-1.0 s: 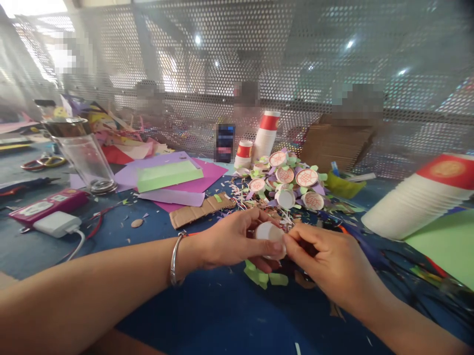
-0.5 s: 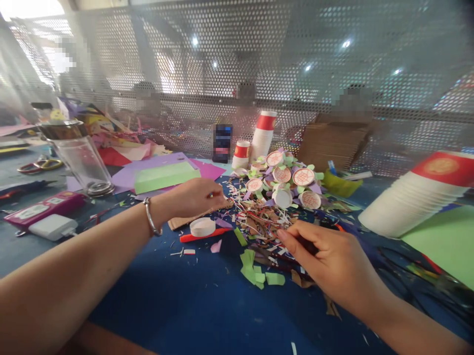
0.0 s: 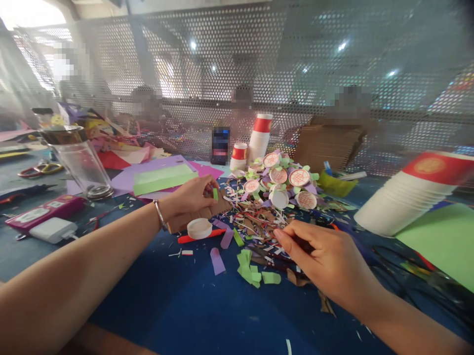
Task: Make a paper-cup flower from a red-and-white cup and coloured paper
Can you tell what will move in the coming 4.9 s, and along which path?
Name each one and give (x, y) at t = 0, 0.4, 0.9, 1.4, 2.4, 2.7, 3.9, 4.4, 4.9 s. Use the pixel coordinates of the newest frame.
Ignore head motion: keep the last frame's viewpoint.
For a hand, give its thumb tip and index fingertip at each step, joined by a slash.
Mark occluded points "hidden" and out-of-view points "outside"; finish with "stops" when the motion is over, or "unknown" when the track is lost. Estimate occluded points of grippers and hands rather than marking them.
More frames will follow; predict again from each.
long corrugated cardboard strip: (201, 211) (224, 181) (259, 222) (263, 235) (262, 263) (283, 256) (312, 265) (299, 252) (296, 259)
green paper petal: (216, 195) (234, 198) (274, 203) (284, 212) (295, 220) hidden hidden hidden hidden
left hand: (216, 201)/(216, 193) (221, 179)/(235, 174) (259, 206)/(296, 178) (274, 216)/(268, 219) (302, 241)/(272, 254) (315, 221)/(304, 236) (323, 225)/(331, 245) (322, 218)/(324, 235) (322, 225)/(313, 244)
right hand: (277, 232)/(295, 256) (277, 231)/(291, 253) (280, 219)/(284, 220) (279, 221)/(281, 235) (284, 243)/(288, 272) (301, 227)/(309, 254) (324, 224)/(332, 245) (320, 224)/(324, 228) (321, 244)/(332, 266)

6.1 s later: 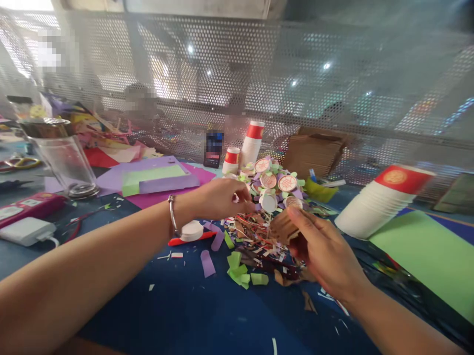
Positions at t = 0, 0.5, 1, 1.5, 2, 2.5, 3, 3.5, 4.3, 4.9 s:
long corrugated cardboard strip: (218, 205) (197, 201) stops
small rounded cardboard piece: (284, 227) (291, 209) (277, 214) (271, 221) (284, 214) (280, 217) (273, 213) (268, 240) (289, 239) (286, 234)
left hand: (253, 207)/(247, 206) (280, 204)/(271, 210) (275, 196)/(267, 205) (286, 207)/(270, 220) (294, 216)/(289, 225) (290, 218)/(282, 224) (280, 216)/(272, 219) (279, 229)/(266, 239) (296, 223)/(291, 238) (287, 231)/(274, 245)
right hand: (287, 208)/(282, 230) (289, 211)/(279, 207) (282, 216)/(282, 232) (273, 224)/(280, 248) (287, 216)/(281, 236) (287, 217)/(290, 240) (282, 219)/(289, 236) (270, 239)/(279, 241) (291, 233)/(296, 250) (277, 239)/(284, 252)

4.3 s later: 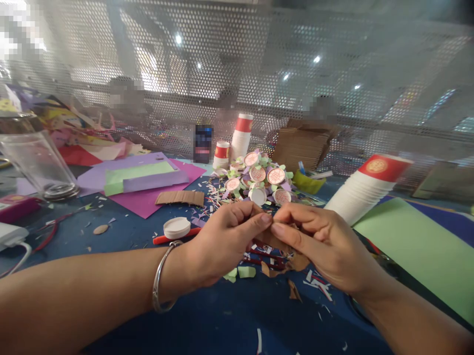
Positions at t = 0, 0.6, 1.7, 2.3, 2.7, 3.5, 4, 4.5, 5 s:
small rounded cardboard piece: (270, 232) (268, 227) (290, 225) (275, 230) (248, 230) (235, 205) (241, 211) (243, 217) (246, 224)
dark red scissors: (264, 258) (264, 258) (264, 258) (264, 258) (266, 254) (268, 247) (265, 231) (269, 215) (266, 227)
left hand: (277, 215)/(271, 230) (269, 223)/(257, 238) (276, 208)/(268, 227) (206, 243)/(180, 247) (265, 254)/(268, 230) (244, 203)/(243, 208) (252, 211)/(250, 216) (253, 209)/(249, 215) (256, 217)/(251, 226)
right hand: (271, 226)/(277, 242) (258, 233)/(267, 245) (272, 226)/(273, 235) (255, 229)/(279, 250) (250, 231)/(257, 255) (256, 238)/(261, 243) (260, 215)/(258, 226) (272, 205)/(257, 223) (257, 214)/(259, 233)

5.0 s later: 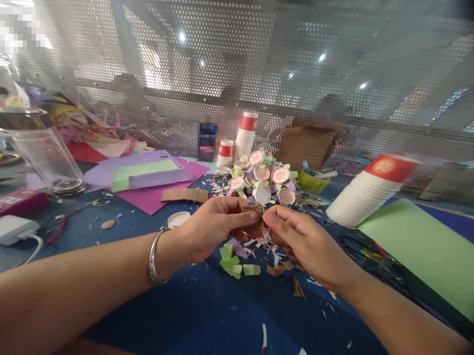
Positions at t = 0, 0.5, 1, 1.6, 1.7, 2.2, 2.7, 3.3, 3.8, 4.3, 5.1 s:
left hand: (263, 214)/(258, 223) (265, 214)/(260, 221) (265, 215)/(258, 222) (265, 215)/(258, 221) (265, 216)/(257, 221) (264, 212)/(257, 222) (267, 217)/(257, 228) (274, 223)/(263, 232) (277, 225)/(260, 235) (273, 223)/(259, 235) (271, 216)/(256, 225)
right hand: (264, 212)/(265, 231) (263, 213)/(267, 233) (266, 213)/(276, 237) (264, 211)/(273, 236) (266, 212)/(275, 236) (266, 211)/(278, 232) (264, 214)/(280, 237) (263, 216)/(275, 239) (263, 215)/(280, 240) (263, 216)/(280, 240) (264, 212)/(282, 236)

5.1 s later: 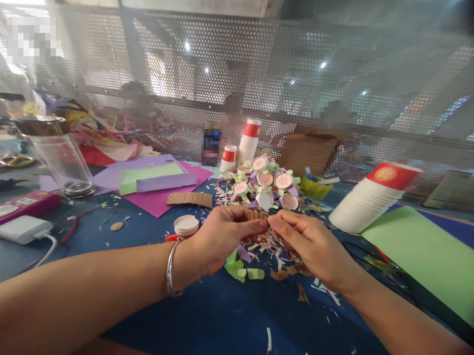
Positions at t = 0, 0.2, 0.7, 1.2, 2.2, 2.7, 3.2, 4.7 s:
white paper cup base: (186, 226) (186, 226) (186, 226) (186, 226) (186, 226) hidden hidden (229, 215)
small rounded cardboard piece: (256, 220) (247, 213) (259, 224) (259, 220) (262, 222) (233, 193) (256, 226) (243, 273)
dark red scissors: hidden hidden (280, 224) (280, 228) (282, 234) (272, 253) (273, 269) (273, 269)
left hand: (276, 220)/(261, 229) (264, 211)/(250, 220) (276, 236)/(267, 232) (266, 212)/(263, 220) (274, 224)/(266, 223) (249, 203)/(249, 199) (248, 224)/(254, 236) (236, 242)/(233, 208)
right hand: (269, 216)/(286, 240) (276, 210)/(292, 232) (266, 225)/(271, 231) (277, 213)/(286, 235) (277, 211)/(287, 234) (261, 255)/(272, 258) (257, 250)/(264, 242) (246, 284)/(249, 261)

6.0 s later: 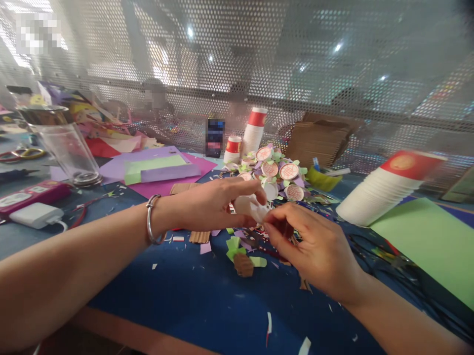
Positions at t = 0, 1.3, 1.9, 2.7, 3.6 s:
white paper cup base: (248, 206) hidden hidden hidden (192, 207)
purple paper petal: (216, 233) (220, 225) (233, 218) (251, 209) (257, 236)
left hand: (252, 223)/(263, 207) (224, 228)/(216, 225) (242, 203)/(240, 205) (248, 213)/(250, 208) (258, 253)/(246, 245)
right hand: (269, 224)/(266, 227) (262, 244)/(270, 252) (269, 228)/(272, 238) (249, 272)/(248, 260) (297, 217)/(301, 223)

